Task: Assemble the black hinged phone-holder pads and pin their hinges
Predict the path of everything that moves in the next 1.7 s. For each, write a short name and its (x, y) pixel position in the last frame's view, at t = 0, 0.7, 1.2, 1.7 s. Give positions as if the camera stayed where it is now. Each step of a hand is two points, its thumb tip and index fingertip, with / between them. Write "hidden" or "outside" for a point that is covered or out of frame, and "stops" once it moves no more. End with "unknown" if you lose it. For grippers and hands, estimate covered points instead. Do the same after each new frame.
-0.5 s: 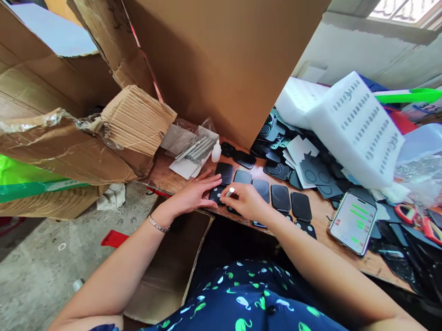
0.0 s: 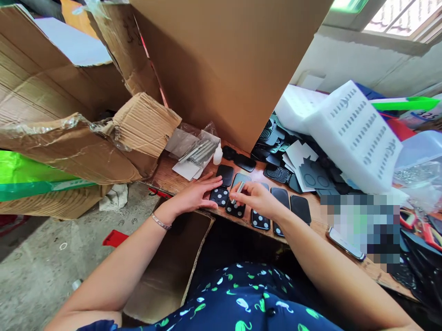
small silver metal rod: (238, 190) (235, 188) (324, 249) (301, 240)
left hand: (216, 208)/(224, 183) (215, 216)/(224, 182) (237, 213)/(250, 193) (296, 242)/(302, 238)
right hand: (226, 196)/(229, 199) (226, 187)/(229, 193) (315, 246)/(309, 246) (312, 240)/(303, 236)

